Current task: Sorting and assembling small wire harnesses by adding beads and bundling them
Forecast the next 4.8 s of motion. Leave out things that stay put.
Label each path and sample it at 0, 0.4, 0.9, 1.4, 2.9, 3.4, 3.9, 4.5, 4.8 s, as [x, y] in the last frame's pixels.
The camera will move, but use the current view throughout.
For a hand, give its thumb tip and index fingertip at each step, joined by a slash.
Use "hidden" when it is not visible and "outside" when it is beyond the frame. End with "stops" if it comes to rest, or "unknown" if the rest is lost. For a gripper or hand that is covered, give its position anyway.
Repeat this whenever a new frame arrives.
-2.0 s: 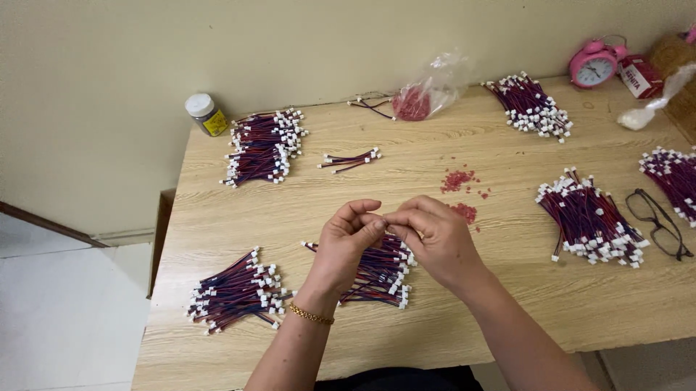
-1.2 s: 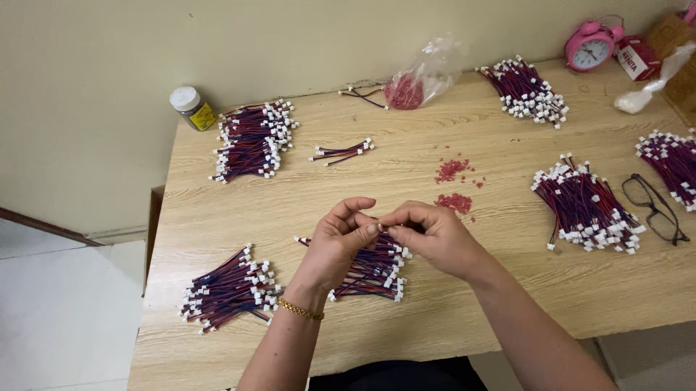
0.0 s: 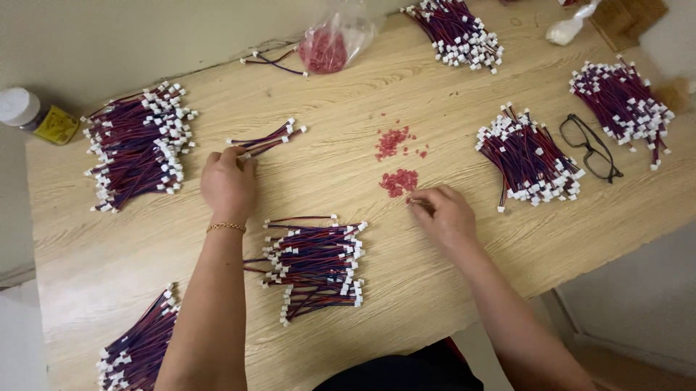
red and blue wire harness with white connectors: [264, 149] [266, 153] [252, 168] [250, 185] [287, 225] [287, 238] [296, 248] [303, 254] [300, 264]
red and blue wire harness with white connectors: [273, 139] [273, 139] [264, 151] [273, 165] [285, 238] stops
left hand: [251, 164]/[243, 157] [251, 165]/[244, 163] [240, 184]/[234, 182] [232, 195]/[230, 191] [275, 230]/[276, 218] [284, 228]/[278, 213] [297, 237]/[289, 218] [299, 242]/[291, 218] [302, 256]/[301, 234]
right hand: [416, 213]/[413, 200] [426, 215]/[424, 208] [423, 205]/[425, 203] [425, 205]/[427, 203] [340, 231]/[333, 221] [299, 235]/[293, 226] [295, 244]/[292, 240] [312, 244]/[308, 240] [310, 258]/[303, 250]

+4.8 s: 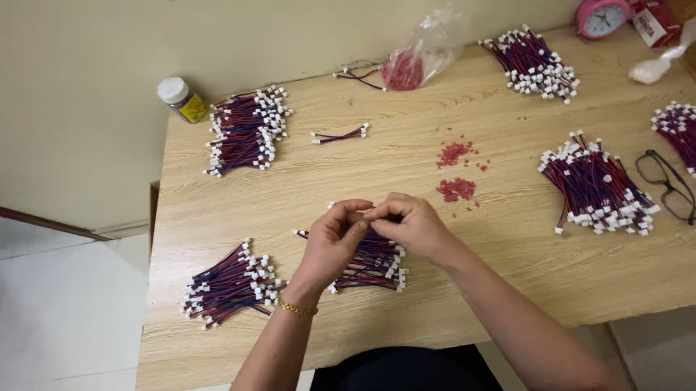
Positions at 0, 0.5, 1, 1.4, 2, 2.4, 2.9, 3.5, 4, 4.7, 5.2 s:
red and blue wire harness with white connectors: [365, 180] [365, 180] [387, 193] [420, 213] [403, 213] [399, 212] [394, 213] [371, 204] [371, 210] [369, 218] [362, 217]
left hand: [364, 223]/[367, 204] [332, 229]/[334, 223] [356, 197]/[350, 184] [375, 215]/[378, 206] [379, 217]/[383, 212] [364, 214]/[370, 206] [359, 212]/[365, 206] [360, 207]/[365, 196] [367, 211]/[361, 194] [367, 217]/[364, 199] [383, 224]/[383, 203]
right hand: [371, 226]/[366, 217] [404, 200]/[408, 193] [388, 206]/[395, 203] [423, 227]/[426, 226] [433, 224]/[436, 218] [462, 217]/[468, 209] [466, 207]/[471, 208] [378, 212]/[375, 198] [376, 208]/[373, 206] [370, 219]/[369, 218] [396, 226]/[393, 216]

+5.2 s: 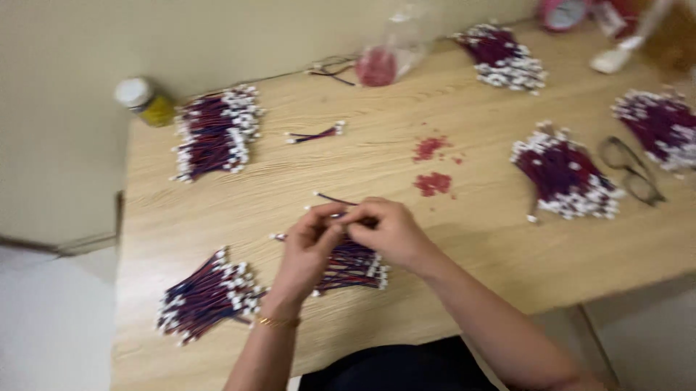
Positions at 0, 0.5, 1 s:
left hand: [363, 225]/[362, 203] [369, 202]/[370, 184] [288, 151]/[285, 135]
right hand: [376, 226]/[372, 216] [438, 229]/[437, 228] [437, 206]/[443, 213]

